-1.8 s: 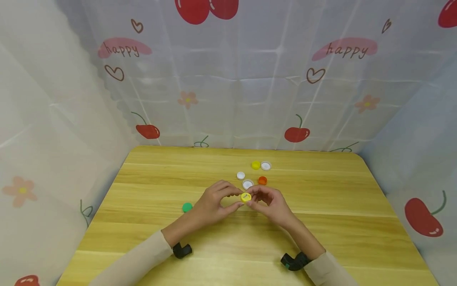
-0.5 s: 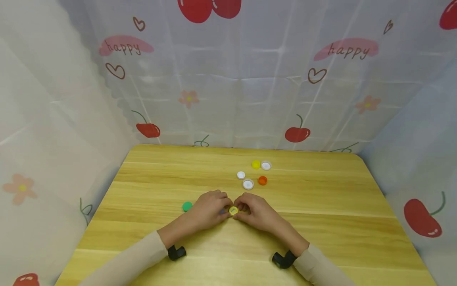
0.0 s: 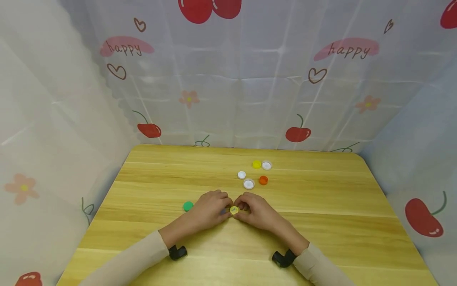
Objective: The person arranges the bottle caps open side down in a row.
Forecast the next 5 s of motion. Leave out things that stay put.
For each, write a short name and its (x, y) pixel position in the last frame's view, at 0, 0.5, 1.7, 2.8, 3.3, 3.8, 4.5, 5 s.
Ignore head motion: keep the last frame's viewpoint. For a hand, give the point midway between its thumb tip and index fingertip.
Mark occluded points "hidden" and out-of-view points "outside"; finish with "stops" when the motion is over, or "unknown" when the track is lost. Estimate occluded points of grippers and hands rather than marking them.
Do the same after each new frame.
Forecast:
large white bottle cap: (248, 184) (248, 184) (250, 185) (251, 191) (254, 191) (253, 193) (249, 190) (248, 195)
left hand: (235, 212) (241, 200) (249, 187) (251, 193) (250, 192) (249, 194) (245, 192) (243, 196)
right hand: (237, 212) (250, 193) (252, 187) (256, 193) (257, 194) (257, 195) (257, 191) (253, 196)

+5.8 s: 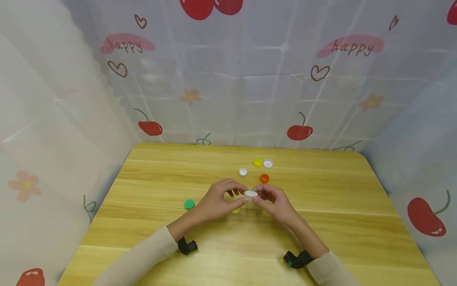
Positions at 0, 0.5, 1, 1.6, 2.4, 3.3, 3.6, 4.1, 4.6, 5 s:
large white bottle cap: (251, 194) (250, 195) (249, 207) stops
small white bottle cap with green print: (243, 172) (243, 172) (243, 172) (243, 172) (243, 172) (243, 173) (243, 174) (247, 176) (251, 179) (251, 184)
left hand: (250, 197) (250, 198) (250, 210) (250, 210) (242, 177) (244, 174) (244, 175) (248, 178) (250, 182) (247, 182)
right hand: (254, 197) (254, 199) (252, 211) (252, 212) (251, 182) (246, 175) (246, 175) (251, 178) (256, 183) (255, 186)

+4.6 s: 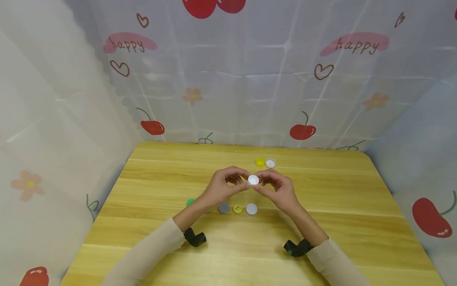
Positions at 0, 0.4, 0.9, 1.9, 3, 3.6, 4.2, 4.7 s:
small white bottle cap with green print: (253, 180) (253, 184) (251, 187) (249, 187) (253, 187) (257, 196) (264, 208) (264, 209)
left hand: (252, 182) (249, 182) (248, 188) (247, 188) (253, 189) (258, 198) (265, 209) (265, 210)
right hand: (258, 183) (257, 186) (256, 189) (254, 188) (257, 190) (261, 199) (266, 209) (266, 211)

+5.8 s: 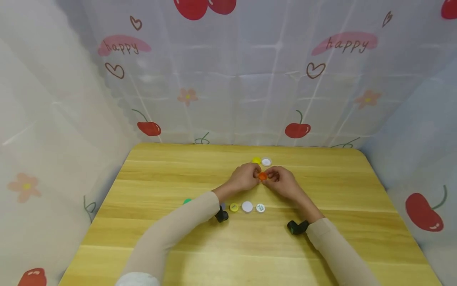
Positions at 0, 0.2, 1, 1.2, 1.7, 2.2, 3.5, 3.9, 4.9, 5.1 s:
orange bottle cap: (262, 176) (262, 177) (258, 177) (256, 177) (253, 181) (252, 186) (250, 189) (249, 192) (261, 199) (269, 204)
left hand: (262, 176) (263, 178) (259, 179) (257, 179) (253, 184) (250, 187) (247, 192) (248, 195) (261, 201) (269, 206)
right hand: (266, 178) (267, 179) (262, 179) (261, 180) (258, 186) (256, 188) (256, 191) (255, 194) (264, 203) (271, 207)

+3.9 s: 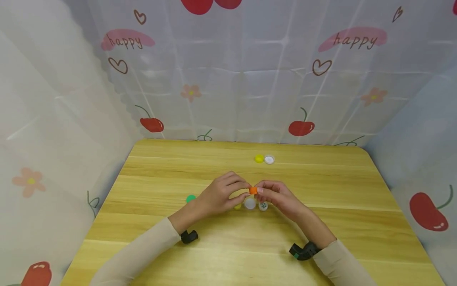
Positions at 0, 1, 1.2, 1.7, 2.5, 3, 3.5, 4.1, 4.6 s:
orange bottle cap: (253, 190) (264, 197) (272, 202) (276, 205) stops
left hand: (252, 192) (264, 199) (272, 204) (277, 207) (262, 165) (258, 156) (258, 159) (258, 158) (257, 163)
right hand: (258, 192) (267, 201) (275, 205) (279, 207) (276, 173) (265, 158) (263, 161) (261, 159) (262, 164)

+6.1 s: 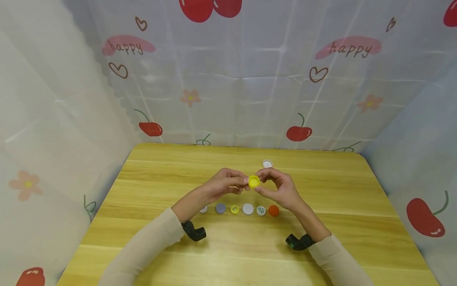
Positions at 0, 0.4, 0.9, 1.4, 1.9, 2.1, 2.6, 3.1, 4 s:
plain yellow bottle cap: (253, 181) (249, 176) (253, 187) (255, 184) (255, 184) (259, 189) (284, 204) (287, 208) (287, 209)
left hand: (251, 182) (246, 178) (251, 189) (253, 186) (253, 187) (258, 191) (283, 205) (286, 211) (266, 165)
right hand: (259, 184) (260, 181) (257, 188) (258, 185) (258, 187) (262, 192) (286, 207) (288, 211) (279, 171)

